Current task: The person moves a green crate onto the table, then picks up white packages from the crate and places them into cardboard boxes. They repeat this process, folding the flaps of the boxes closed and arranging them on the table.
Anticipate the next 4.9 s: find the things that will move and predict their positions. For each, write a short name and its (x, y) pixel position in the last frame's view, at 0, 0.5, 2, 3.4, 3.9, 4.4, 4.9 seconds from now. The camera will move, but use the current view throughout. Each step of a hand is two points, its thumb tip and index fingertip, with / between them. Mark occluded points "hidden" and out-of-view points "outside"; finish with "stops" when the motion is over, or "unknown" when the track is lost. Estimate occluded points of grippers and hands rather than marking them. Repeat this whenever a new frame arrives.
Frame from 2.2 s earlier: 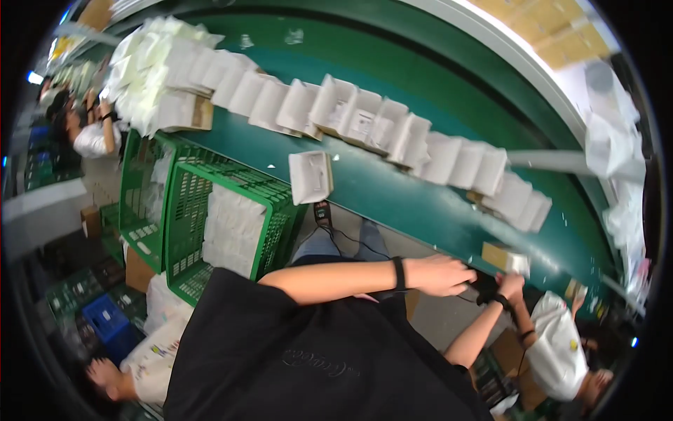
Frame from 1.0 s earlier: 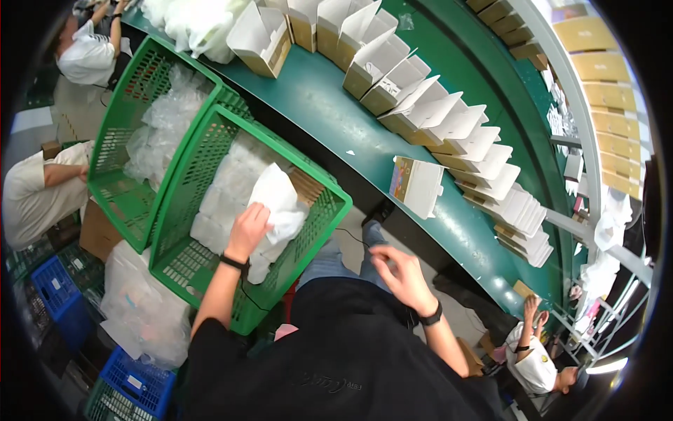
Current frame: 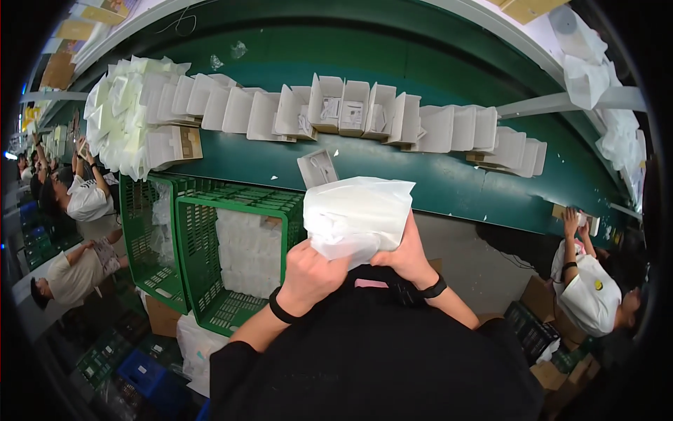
small tan and white cardboard box: (318, 169) (318, 169) (318, 196) (329, 194) (335, 189) (340, 184) (345, 187)
white wrapped package: (357, 216) (351, 222) (322, 185) hidden (341, 190) (349, 175) hidden
left hand: (337, 252)/(341, 238) (343, 242)/(319, 195) (309, 193)/(310, 177) (328, 183)/(333, 175) (329, 174)/(335, 166) (340, 176)/(338, 165) (340, 175)/(349, 162)
right hand: (364, 247)/(382, 193) (364, 241)/(385, 192) (322, 184)/(335, 147) (350, 198)/(345, 194) (353, 186)/(350, 179) (353, 191)/(349, 186) (350, 196)/(349, 193)

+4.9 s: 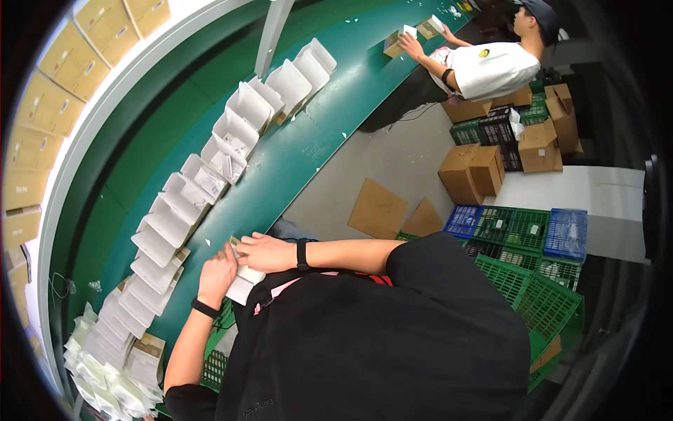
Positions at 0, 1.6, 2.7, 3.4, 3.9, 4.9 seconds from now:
small tan and white cardboard box: (242, 269) (286, 194) (370, 83) stops
small tan and white cardboard box: (319, 58) (319, 58) (415, 114) (319, 393) (323, 391) (236, 283)
white wrapped package: hidden hidden hidden (237, 316) (256, 326) (245, 283)
left hand: (232, 260)/(225, 246) (273, 182)/(270, 185) (318, 289)/(304, 278) (337, 378)/(331, 376) (335, 381)/(333, 377) (250, 291)/(236, 285)
right hand: (252, 266)/(249, 265) (305, 211)/(292, 195) (434, 96)/(435, 90) (239, 318)/(236, 314) (254, 319)/(242, 326) (261, 278)/(237, 261)

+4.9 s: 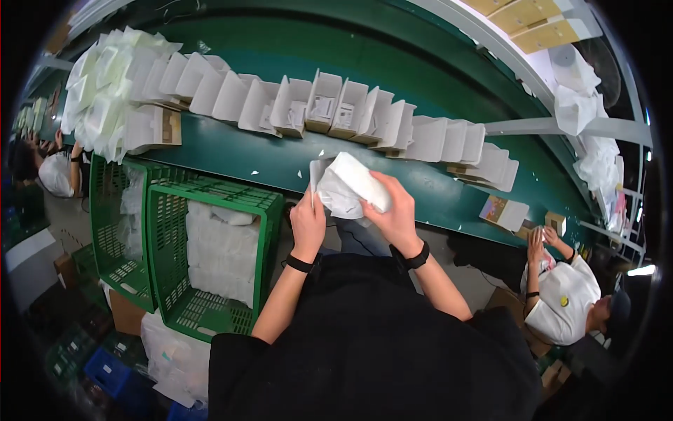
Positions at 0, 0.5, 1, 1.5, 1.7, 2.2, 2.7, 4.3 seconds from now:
small tan and white cardboard box: (322, 179) (342, 180) (353, 171) (472, 204) (493, 199) stops
small tan and white cardboard box: (506, 175) (506, 175) (506, 175) (506, 175) (506, 175) (562, 183) (218, 334) (419, 173)
white wrapped package: (352, 186) (366, 190) (359, 168) (478, 205) (497, 201) hidden hidden hidden
white wrapped package: (233, 217) (233, 217) (233, 217) (233, 217) (233, 217) (233, 217) (233, 217) (411, 245)
left hand: (318, 197)/(315, 181) (345, 191)/(340, 171) (346, 185)/(347, 184) (473, 211)/(464, 216) (492, 206)/(484, 207) (489, 235)/(498, 226) (227, 346)/(221, 335) (431, 260)/(446, 199)
right hand: (368, 201)/(376, 170) (357, 172)/(374, 164) (356, 189)/(366, 171) (473, 220)/(477, 217) (498, 212)/(503, 211) (563, 206)/(563, 205) (207, 288)/(205, 277) (434, 255)/(430, 216)

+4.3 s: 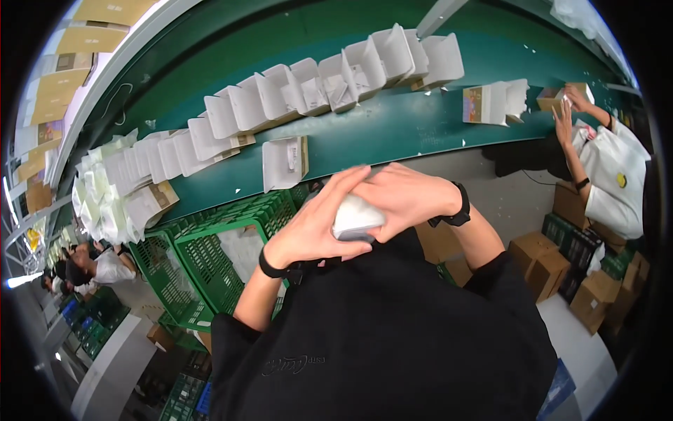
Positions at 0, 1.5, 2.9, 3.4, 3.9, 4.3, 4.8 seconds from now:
small tan and white cardboard box: (285, 162) (274, 159) (304, 167) (310, 172) (315, 173) (314, 174) (304, 173)
white wrapped package: (357, 217) (309, 143) (327, 160) (320, 164) (323, 167) (324, 170) hidden
left hand: (356, 238)/(341, 164) (280, 175)/(282, 166) (307, 170)/(309, 157) (302, 167)/(314, 147) (304, 179)/(318, 149) (304, 177)/(318, 148) (301, 165)/(311, 146)
right hand: (375, 223)/(350, 183) (292, 161)/(307, 129) (318, 184)/(324, 165) (319, 190)/(321, 183) (323, 196)/(326, 192) (331, 211)/(321, 199) (301, 208)/(299, 197)

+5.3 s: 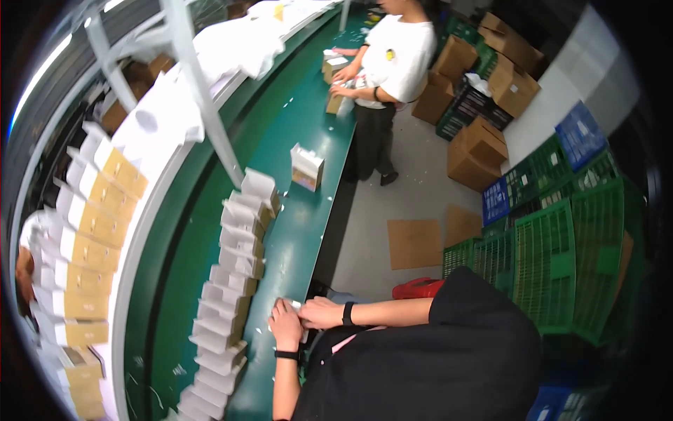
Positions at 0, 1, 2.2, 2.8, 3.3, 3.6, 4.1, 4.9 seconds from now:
small tan and white cardboard box: (307, 168) (307, 168) (307, 168) (307, 168) (307, 168) (307, 152) (332, 100) (332, 100)
small tan and white cardboard box: (293, 314) (290, 306) (289, 307) (282, 299) (292, 260) (304, 170) (301, 126) hidden
small tan and white cardboard box: (261, 189) (261, 189) (261, 189) (261, 189) (261, 189) (261, 189) (261, 189) (410, 396)
white wrapped package: hidden hidden (298, 301) (293, 297) (305, 262) (313, 178) (307, 136) hidden
left hand: (296, 314)/(285, 299) (301, 313)/(287, 301) (302, 301)/(298, 304) (288, 301)/(280, 301) (305, 278)/(314, 286) (316, 193)/(319, 195) (315, 166)/(314, 167) (411, 378)/(407, 381)
right hand: (308, 324)/(308, 318) (301, 307)/(290, 304) (310, 302)/(298, 294) (303, 298)/(293, 290) (313, 248)/(309, 237) (318, 159)/(323, 142) (287, 146)/(280, 135) (354, 406)/(354, 398)

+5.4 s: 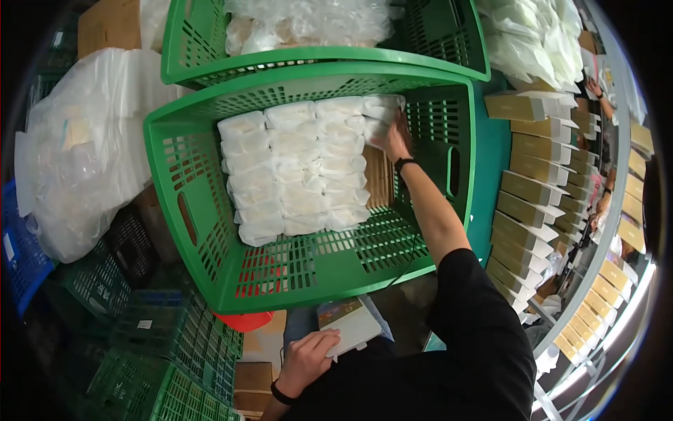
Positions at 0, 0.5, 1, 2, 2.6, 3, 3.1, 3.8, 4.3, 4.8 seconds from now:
small tan and white cardboard box: (348, 324) (396, 354) (494, 350) (508, 310) (499, 313) (491, 318) (491, 324) (471, 357) (473, 357) (479, 362)
white wrapped package: (379, 132) (395, 171) (549, 362) (518, 332) (496, 322) (486, 318) (485, 323) (463, 352) (464, 352) (478, 361)
left hand: (328, 351)/(334, 342) (361, 358)/(366, 351) (477, 338)/(478, 330) (483, 311)/(496, 294) (477, 315)/(479, 304) (484, 315)/(476, 309) (484, 319)/(476, 314) (465, 349)/(459, 345) (466, 347)/(460, 343) (467, 355)/(465, 352)
right hand: (373, 139)/(395, 110) (397, 180)/(411, 167) (521, 365)/(528, 358) (496, 334)/(500, 327) (484, 309)/(487, 310) (470, 314)/(466, 313) (470, 322)/(466, 322) (454, 358)/(456, 358) (454, 362)/(460, 358) (487, 358)/(491, 356)

